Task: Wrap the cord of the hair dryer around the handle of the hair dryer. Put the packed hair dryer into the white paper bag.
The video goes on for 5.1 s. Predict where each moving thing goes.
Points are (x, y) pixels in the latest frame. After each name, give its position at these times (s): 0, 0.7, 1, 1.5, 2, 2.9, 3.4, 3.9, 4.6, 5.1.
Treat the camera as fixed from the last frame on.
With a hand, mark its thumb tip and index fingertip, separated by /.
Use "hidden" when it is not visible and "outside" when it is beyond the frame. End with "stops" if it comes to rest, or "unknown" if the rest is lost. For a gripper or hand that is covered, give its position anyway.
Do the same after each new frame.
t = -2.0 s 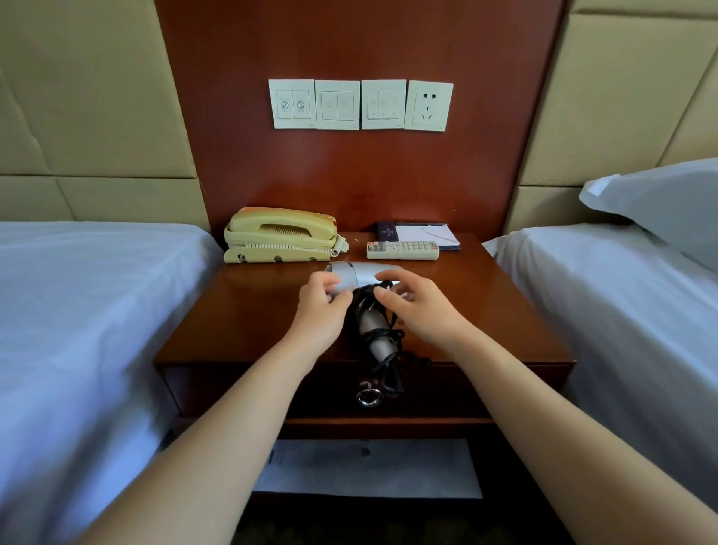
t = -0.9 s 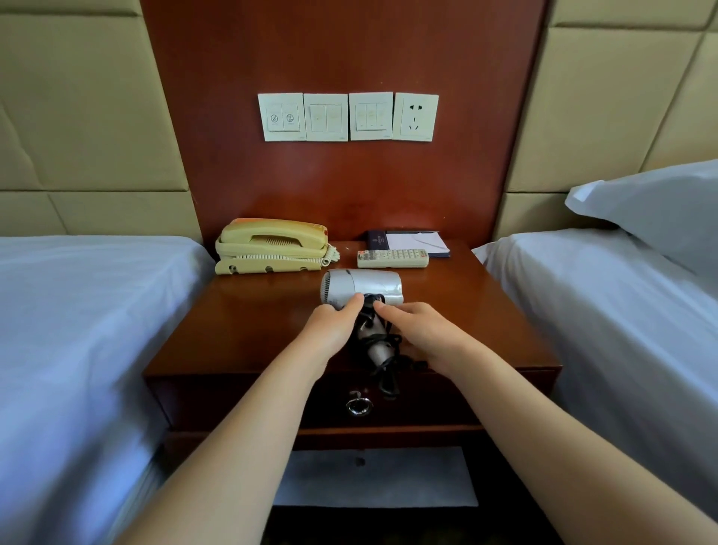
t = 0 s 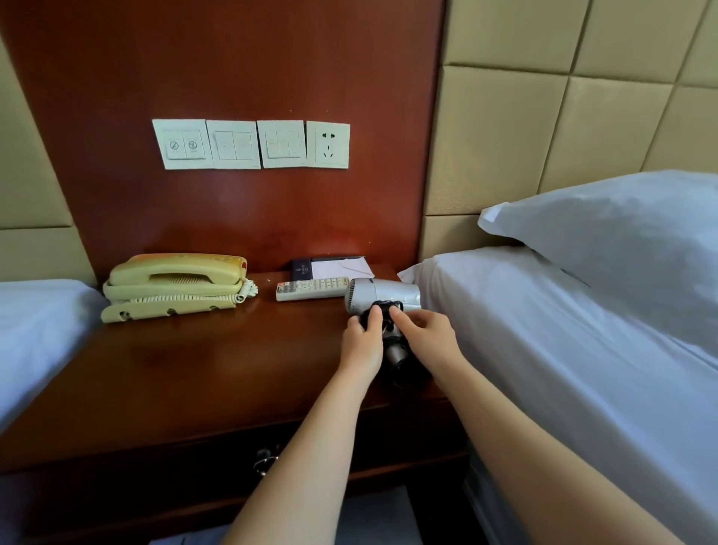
white paper bag with gold logo: (376, 521) (376, 521) (376, 521) (376, 521) (376, 521) (275, 522) outside outside outside outside
left hand: (374, 305)/(367, 317) (320, 477)/(331, 481) outside outside outside outside outside outside outside outside
right hand: (389, 307)/(388, 321) (369, 472)/(372, 478) outside outside outside/(377, 544) (342, 536)/(339, 543) (342, 529)/(341, 524) (347, 529)/outside (194, 73)/(119, 96) outside

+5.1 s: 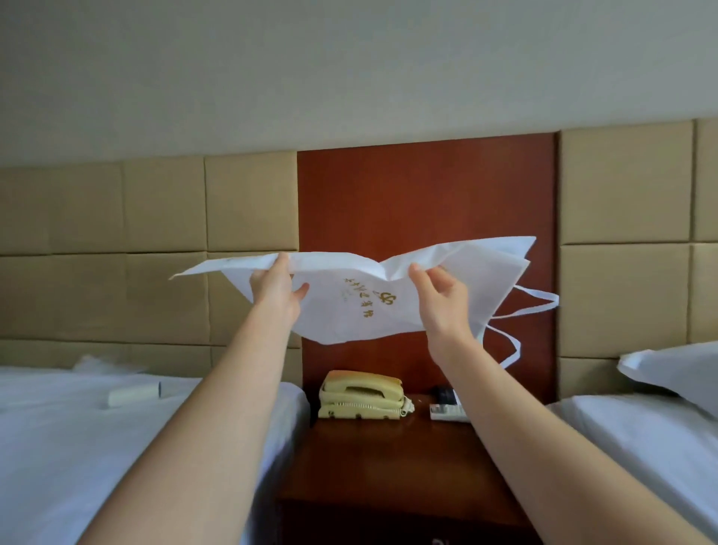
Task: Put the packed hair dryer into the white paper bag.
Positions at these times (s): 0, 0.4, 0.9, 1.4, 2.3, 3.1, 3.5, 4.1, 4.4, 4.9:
white paper bag with gold logo: (365, 294) (329, 366) (318, 394) (332, 432) (343, 370) (332, 416) (326, 423) (322, 429) (324, 436) (333, 441)
left hand: (289, 256)/(283, 259) (286, 376)/(282, 375) (293, 409)/(288, 407) (291, 480)/(283, 460) (287, 364)/(279, 349) (400, 451)/(402, 446) (411, 455)/(413, 474) (395, 460)/(400, 464) (373, 450)/(388, 446) (362, 445)/(365, 451)
right hand: (410, 264)/(398, 281) (368, 385)/(368, 410) (363, 442)/(354, 453) (435, 467)/(433, 473) (396, 436)/(393, 443) (420, 479)/(413, 470) (416, 443)/(415, 451) (430, 465)/(434, 451) (443, 462)/(442, 442) (383, 477)/(380, 465)

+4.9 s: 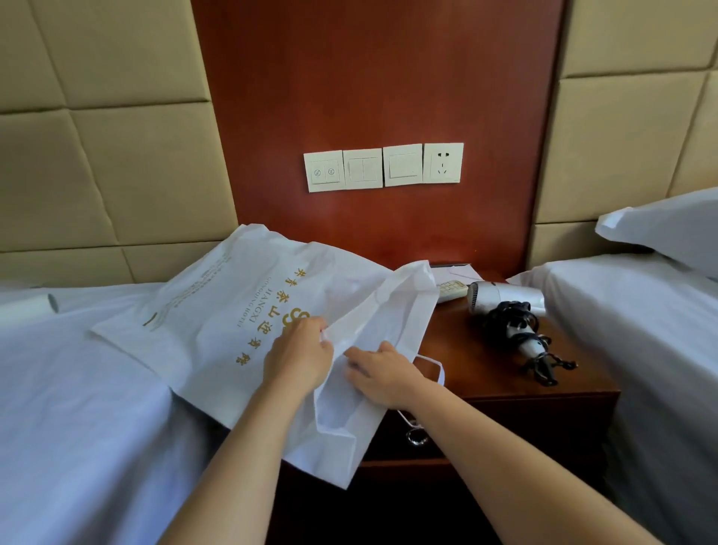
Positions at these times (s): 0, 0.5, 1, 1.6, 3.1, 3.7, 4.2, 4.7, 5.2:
silver hair dryer with black cord: (513, 319) (513, 319) (513, 319) (513, 319) (537, 277) (450, 290) (355, 328) (334, 342) (326, 337)
white paper bag with gold logo: (280, 337) (322, 340) (314, 314) (351, 336) (358, 339) (349, 305) (406, 365) (389, 373) (371, 406)
left hand: (321, 337)/(325, 343) (288, 291)/(273, 287) (243, 200)/(205, 219) (305, 225)/(275, 245) (311, 214)/(301, 233) (312, 159)/(299, 192) (319, 111)/(275, 157) (319, 132)/(266, 163) (301, 159)/(255, 208)
right hand: (349, 367)/(345, 354) (348, 377)/(342, 350) (351, 365)/(356, 349) (508, 298)/(520, 308) (527, 284)/(523, 284) (452, 301)/(438, 298) (331, 314)/(351, 323) (329, 335)/(333, 333) (330, 354)/(329, 367)

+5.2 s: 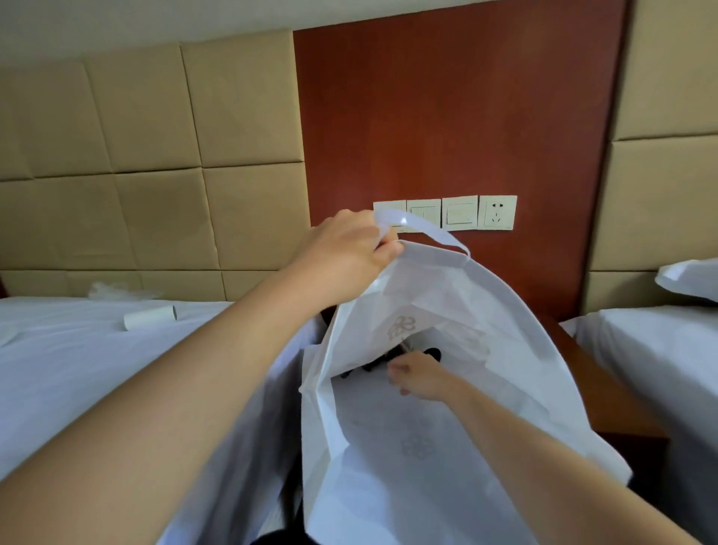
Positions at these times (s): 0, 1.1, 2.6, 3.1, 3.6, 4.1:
white paper bag with gold logo: (438, 399) (423, 462) (422, 442) (401, 356) (389, 330) (388, 338)
left hand: (398, 231)/(368, 261) (357, 459)/(309, 437) (287, 515)/(311, 533) (272, 349)/(286, 365) (342, 307)/(323, 310) (368, 311)/(341, 286)
right hand: (393, 372)/(391, 382) (526, 440)/(533, 437) (586, 472)/(584, 494) (519, 329)/(510, 323) (457, 280)/(458, 282) (443, 310)/(445, 317)

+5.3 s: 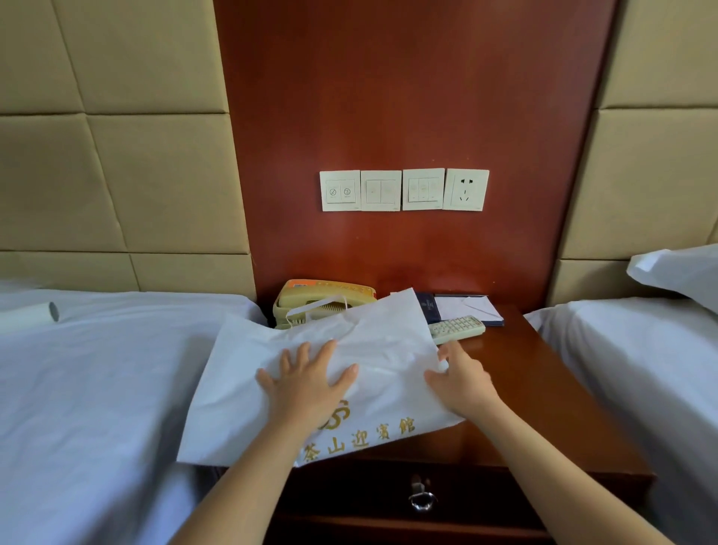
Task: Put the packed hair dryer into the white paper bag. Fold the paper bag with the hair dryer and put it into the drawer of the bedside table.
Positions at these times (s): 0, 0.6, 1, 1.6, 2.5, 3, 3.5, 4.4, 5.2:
white paper bag with gold logo: (331, 382) (328, 387) (323, 375) (319, 368) (319, 368) (319, 368) (319, 368) (324, 368) (327, 369)
wooden drawer with ring pull: (421, 492) (421, 492) (421, 492) (421, 492) (419, 484) outside outside outside outside
left hand: (352, 363)/(332, 338) (327, 374)/(312, 340) (323, 359)/(306, 332) (358, 396)/(360, 367) (386, 523)/(378, 456) outside/(373, 540) outside (299, 365)/(263, 339) (239, 363)/(228, 366)
right hand: (430, 369)/(435, 359) (345, 355)/(356, 330) (340, 347)/(361, 321) (406, 373)/(405, 351) (423, 494)/(415, 517) outside outside (392, 348)/(426, 332) (381, 337)/(410, 346)

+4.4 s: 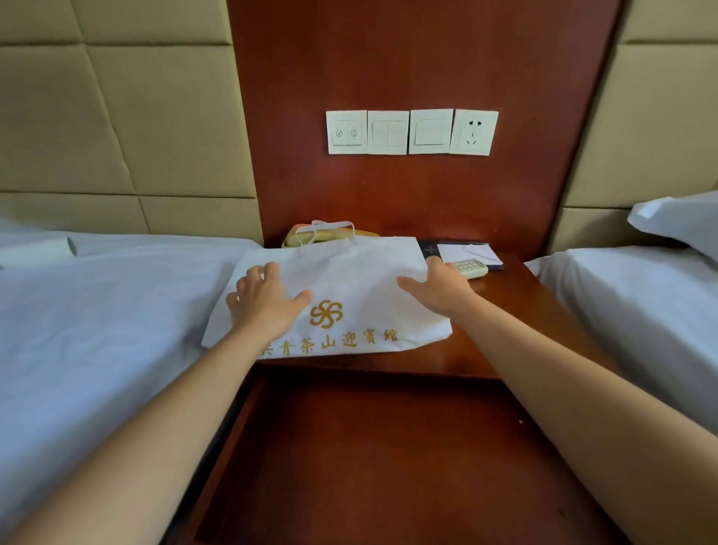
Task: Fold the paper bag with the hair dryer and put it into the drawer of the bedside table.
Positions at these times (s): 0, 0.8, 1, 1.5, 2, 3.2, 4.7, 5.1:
white paper bag with gold logo: (331, 298) (333, 302) (329, 299) (381, 318) (462, 488) (435, 441) (421, 442) (421, 446)
left hand: (309, 290)/(274, 268) (252, 291)/(241, 295) (232, 280)/(228, 278) (231, 291)/(221, 269) (323, 450)/(298, 376) (350, 408)/(315, 392) (462, 429)/(407, 381) (455, 423)/(403, 376)
right hand: (396, 276)/(428, 265) (385, 271)/(412, 282) (388, 267)/(402, 277) (494, 261)/(491, 267) (613, 448)/(613, 464) (546, 421)/(555, 431) (451, 386)/(453, 383) (451, 388)/(454, 384)

